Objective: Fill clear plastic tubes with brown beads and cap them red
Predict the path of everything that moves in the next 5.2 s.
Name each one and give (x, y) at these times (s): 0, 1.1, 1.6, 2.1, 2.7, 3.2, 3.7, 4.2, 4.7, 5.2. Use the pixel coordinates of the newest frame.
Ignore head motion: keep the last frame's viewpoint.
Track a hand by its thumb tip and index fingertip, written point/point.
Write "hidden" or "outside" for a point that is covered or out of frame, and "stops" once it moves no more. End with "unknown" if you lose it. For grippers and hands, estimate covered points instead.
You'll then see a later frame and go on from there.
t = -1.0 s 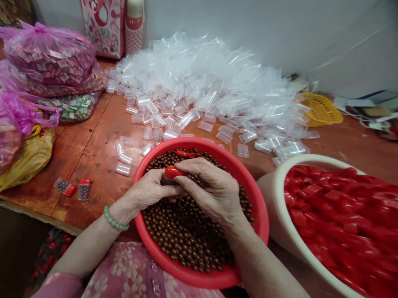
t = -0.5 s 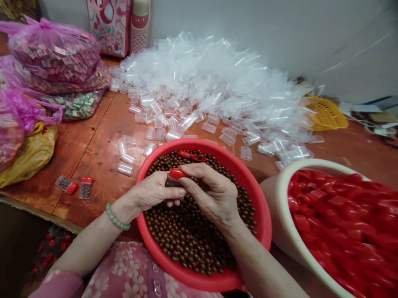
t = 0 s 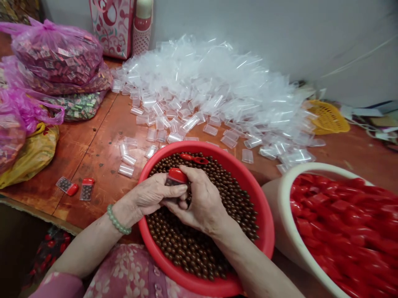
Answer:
clear plastic tube with brown beads: (174, 184) (177, 209) hidden hidden hidden hidden hidden hidden hidden hidden
red plastic cap: (177, 175) (175, 195) hidden hidden hidden hidden hidden hidden hidden hidden
clear plastic tube with brown beads: hidden hidden hidden hidden hidden hidden hidden hidden (172, 194) (174, 203)
clear plastic tube with brown beads: hidden hidden hidden hidden hidden hidden hidden (216, 184) (220, 195) (216, 200)
empty clear plastic tube: hidden hidden hidden hidden hidden (182, 191) (179, 196) (173, 200) (197, 178) (197, 178)
right hand: (164, 197)/(178, 168) (169, 208)/(174, 188) (163, 203)/(160, 189) (163, 202)/(160, 191) (185, 187)/(183, 183) (215, 171)/(207, 165) (192, 192)/(187, 180) (204, 187)/(207, 184) (214, 191)/(213, 187) (227, 200)/(211, 199)

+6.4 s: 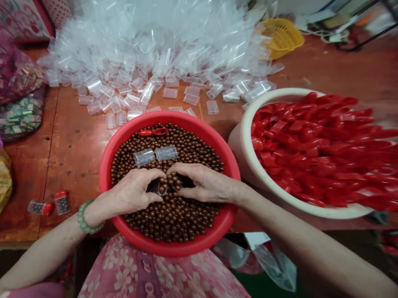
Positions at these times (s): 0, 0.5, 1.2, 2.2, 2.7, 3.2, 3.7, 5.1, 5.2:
red plastic cap: (153, 132) (153, 132) (144, 135) (167, 144) (161, 149) (157, 152) (147, 164) (140, 174) (143, 172)
clear plastic tube with brown beads: (159, 187) (157, 190) (139, 173) (138, 180) stops
clear plastic tube with brown beads: (182, 181) (177, 185) (170, 187) (170, 187) hidden hidden hidden hidden hidden
left hand: (159, 195)/(167, 180) (159, 198)/(166, 182) (152, 187)/(150, 164) (147, 188)/(154, 168) (142, 198)/(152, 166) (137, 196)/(151, 170) (143, 197)/(154, 173) (149, 192)/(155, 184) (147, 190)/(153, 181)
right hand: (181, 189)/(169, 183) (176, 191)/(164, 181) (150, 133)/(145, 132) (167, 152)/(159, 127) (161, 159)/(152, 139) (158, 153)/(158, 137) (154, 166)/(138, 157) (144, 176)/(135, 172) (148, 174)/(139, 171)

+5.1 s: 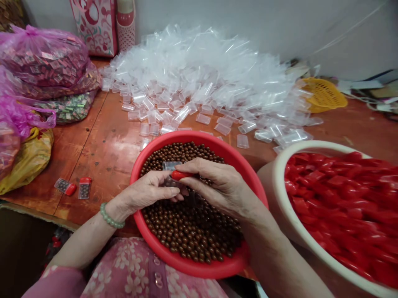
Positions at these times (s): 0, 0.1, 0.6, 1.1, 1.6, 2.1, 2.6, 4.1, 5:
red plastic cap: (180, 175) (183, 174) (180, 170) (174, 172) (169, 170) (168, 172) (160, 174) hidden hidden
clear plastic tube with brown beads: (172, 184) (172, 182) (172, 180) (171, 180) (167, 180) (164, 184) (161, 189) hidden hidden
left hand: (187, 193)/(189, 189) (185, 191)/(188, 186) (187, 189)/(190, 183) (185, 186)/(185, 188) (181, 180)/(183, 186) (163, 154)/(176, 185) (160, 163)/(162, 179) unknown
right hand: (183, 178)/(176, 173) (187, 178)/(179, 173) (183, 174)/(178, 165) (173, 187)/(172, 167) (161, 190)/(167, 162) (162, 189)/(164, 163) (157, 190)/(154, 166) (188, 207)/(185, 188) (190, 208)/(181, 185)

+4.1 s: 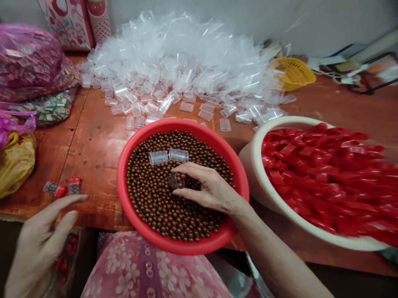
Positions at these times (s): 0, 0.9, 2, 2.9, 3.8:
clear plastic tube with brown beads: (176, 180) (175, 183) (165, 175) (149, 169) (149, 170)
right hand: (173, 193)/(170, 176) (174, 194)/(164, 173) (174, 189)/(184, 181) (206, 157)/(203, 147) (292, 170)/(289, 159)

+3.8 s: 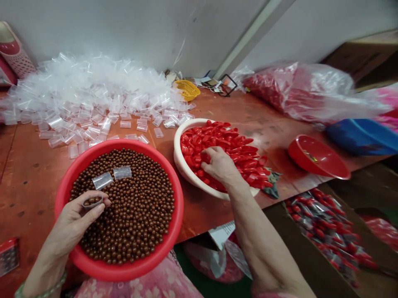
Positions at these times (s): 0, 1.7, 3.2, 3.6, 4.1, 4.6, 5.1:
handful of red plastic caps: (206, 157) (125, 173) stops
left hand: (104, 204)/(105, 196) (102, 203)/(100, 195) (106, 206)/(108, 201) (107, 206)/(109, 201) (104, 212)/(107, 198) (105, 213)/(107, 199) (108, 217)/(108, 211)
right hand: (202, 162)/(199, 154) (227, 159)/(247, 145) (135, 171)/(133, 157) (144, 165)/(139, 158) (133, 194)/(131, 186) (133, 190)/(130, 191) (125, 197)/(131, 185)

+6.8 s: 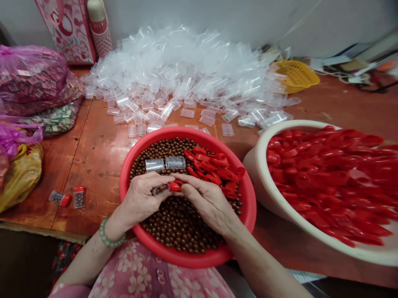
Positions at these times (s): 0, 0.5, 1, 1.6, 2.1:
clear plastic tube with brown beads: (160, 190) (156, 183) (154, 183) (157, 183) (161, 183)
red plastic cap: (175, 186) (182, 186) (185, 179) (190, 168) (173, 166)
left hand: (175, 189)/(180, 183) (172, 194)/(174, 178) (164, 191)/(171, 171) (163, 197)/(167, 165) (165, 192)/(170, 168)
right hand: (177, 185)/(166, 179) (179, 187)/(176, 183) (188, 176)/(183, 164) (191, 169)/(193, 160) (173, 165)/(174, 159)

